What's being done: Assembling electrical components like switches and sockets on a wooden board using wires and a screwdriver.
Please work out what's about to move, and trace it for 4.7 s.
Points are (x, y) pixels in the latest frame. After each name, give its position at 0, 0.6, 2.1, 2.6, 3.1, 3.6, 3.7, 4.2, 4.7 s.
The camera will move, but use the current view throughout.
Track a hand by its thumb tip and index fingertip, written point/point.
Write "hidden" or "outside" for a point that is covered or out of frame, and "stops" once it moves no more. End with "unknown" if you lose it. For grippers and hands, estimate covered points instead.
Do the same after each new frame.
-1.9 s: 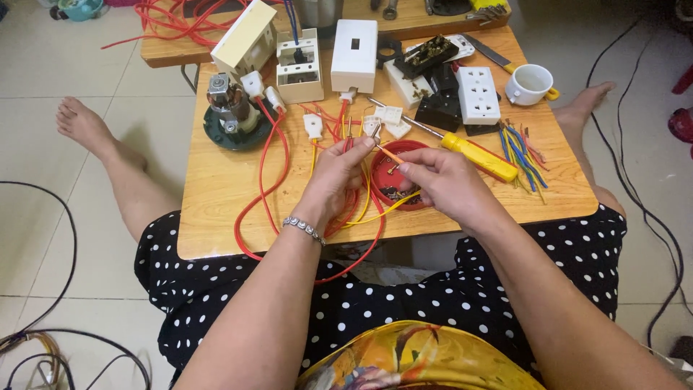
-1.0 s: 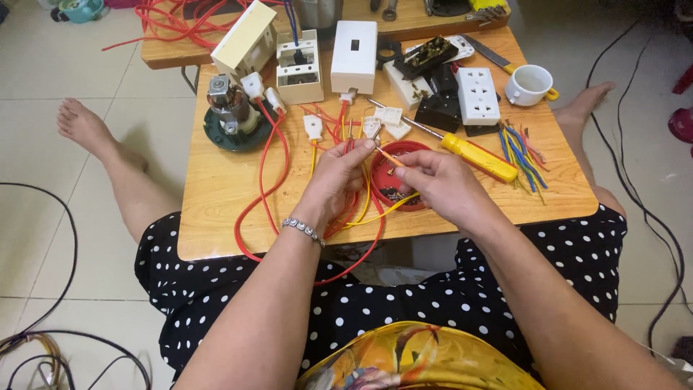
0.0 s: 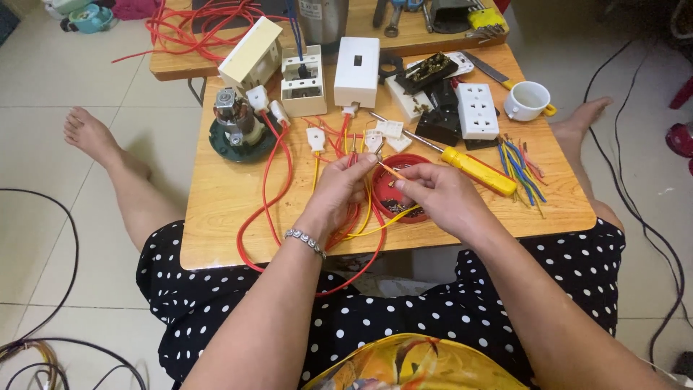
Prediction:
small orange screwdriver: (400, 177) (436, 164) (425, 166) (419, 168) (405, 178) (398, 177) (398, 176) (397, 180) (403, 181)
metal plug pin: (354, 144) (360, 141) (368, 143) (379, 144) (378, 144) (374, 145) stops
left hand: (378, 158)/(374, 159) (386, 163)/(381, 159) (373, 156)/(366, 148) (379, 156)/(372, 155) (371, 151)/(372, 151) (365, 152)/(369, 153) stops
right hand: (402, 188)/(399, 177) (434, 174)/(433, 163) (426, 178)/(424, 162) (417, 183)/(415, 168) (408, 196)/(403, 177) (408, 188)/(400, 174) (407, 186)/(398, 173) (403, 187)/(398, 175) (399, 196)/(392, 171)

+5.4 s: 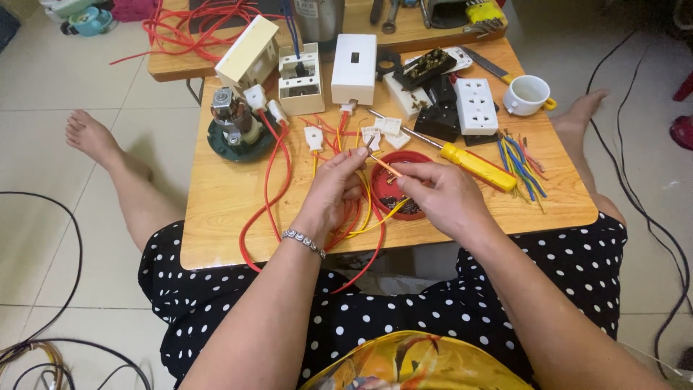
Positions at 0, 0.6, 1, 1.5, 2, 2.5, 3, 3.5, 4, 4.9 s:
right hand: (403, 188)/(396, 173) (401, 190)/(392, 166) (404, 191)/(397, 165) (399, 198)/(404, 179) (404, 187)/(397, 185) (402, 187)/(397, 179) (398, 183)/(393, 182) (402, 181)/(389, 183) stops

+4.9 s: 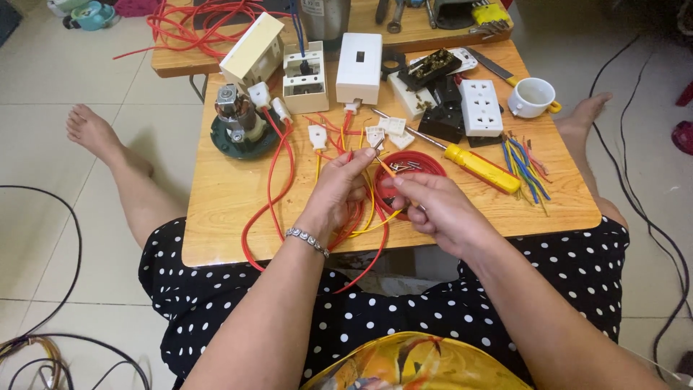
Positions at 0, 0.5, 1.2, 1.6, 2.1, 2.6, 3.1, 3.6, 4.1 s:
small orange screwdriver: (396, 179) (408, 194) (428, 155) (430, 156) (427, 161) stops
metal plug pin: (379, 144) (380, 145) (397, 167) stops
left hand: (374, 152)/(371, 153) (375, 152)/(371, 155) (393, 170)/(391, 164) (394, 169)/(391, 163) (391, 163)/(389, 161) (394, 166)/(390, 162) (390, 167)/(388, 165) (390, 162)/(388, 163) (369, 153)/(377, 150)
right hand: (398, 179)/(390, 183) (401, 172)/(393, 185) (406, 168)/(406, 165) (409, 169)/(407, 167) (406, 176)/(405, 170) stops

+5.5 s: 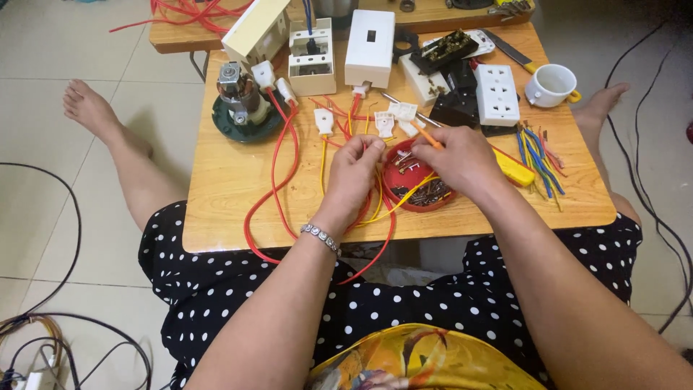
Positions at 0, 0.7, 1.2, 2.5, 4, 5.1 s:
small orange screwdriver: (431, 140) (459, 146) (458, 145) (456, 144) (459, 142) (444, 136)
white plug with yellow wire: (324, 121) (324, 121) (324, 121) (326, 115) (362, 93) (381, 130)
loose red wire: (367, 202) (369, 197) (378, 221) stops
left hand: (381, 142)/(387, 146) (374, 122)/(383, 128) (381, 112)/(378, 85) (328, 154)/(338, 134) (352, 110)/(350, 99) (378, 144)/(375, 127)
right hand: (415, 152)/(417, 152) (438, 157)/(439, 149) (439, 158)/(438, 150) (436, 158)/(435, 151) (434, 156)/(433, 149) (439, 150)/(438, 131)

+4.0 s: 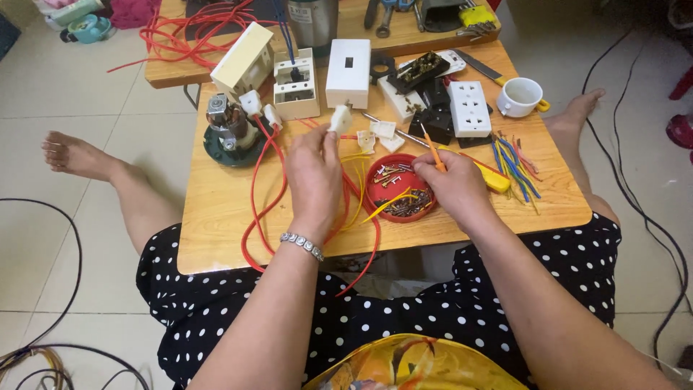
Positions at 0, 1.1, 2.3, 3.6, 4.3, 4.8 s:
small orange screwdriver: (436, 157) (420, 153) (393, 191) (389, 179) (398, 186) (398, 186)
white plug with yellow wire: (340, 119) (362, 151) (366, 153) (370, 156) (374, 162) (374, 162)
left hand: (332, 135)/(330, 125) (360, 165)/(357, 149) (364, 162)/(357, 151) (367, 168)/(365, 154) stops
right hand: (414, 172)/(413, 166) (416, 167)/(415, 149) (387, 178)/(382, 178) (391, 179)/(386, 185) (398, 203)/(394, 180) (394, 199)/(396, 183)

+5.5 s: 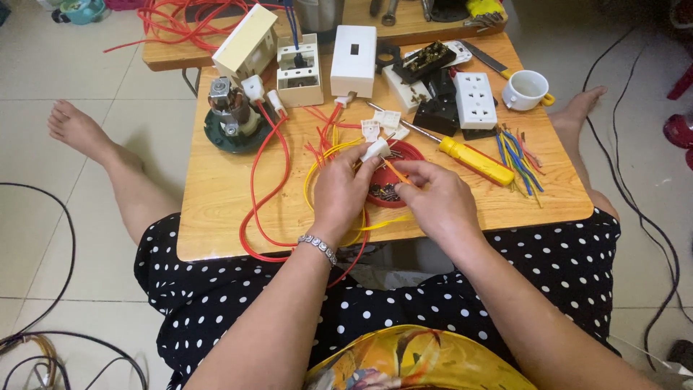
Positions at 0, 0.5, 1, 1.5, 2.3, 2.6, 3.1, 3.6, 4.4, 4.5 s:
right hand: (400, 192)/(398, 170) (398, 192)/(397, 173) (409, 185)/(402, 174) (411, 187)/(406, 174) (412, 185)/(403, 173) (410, 187)/(398, 172) (412, 182)/(403, 175) (411, 188)/(395, 172) stops

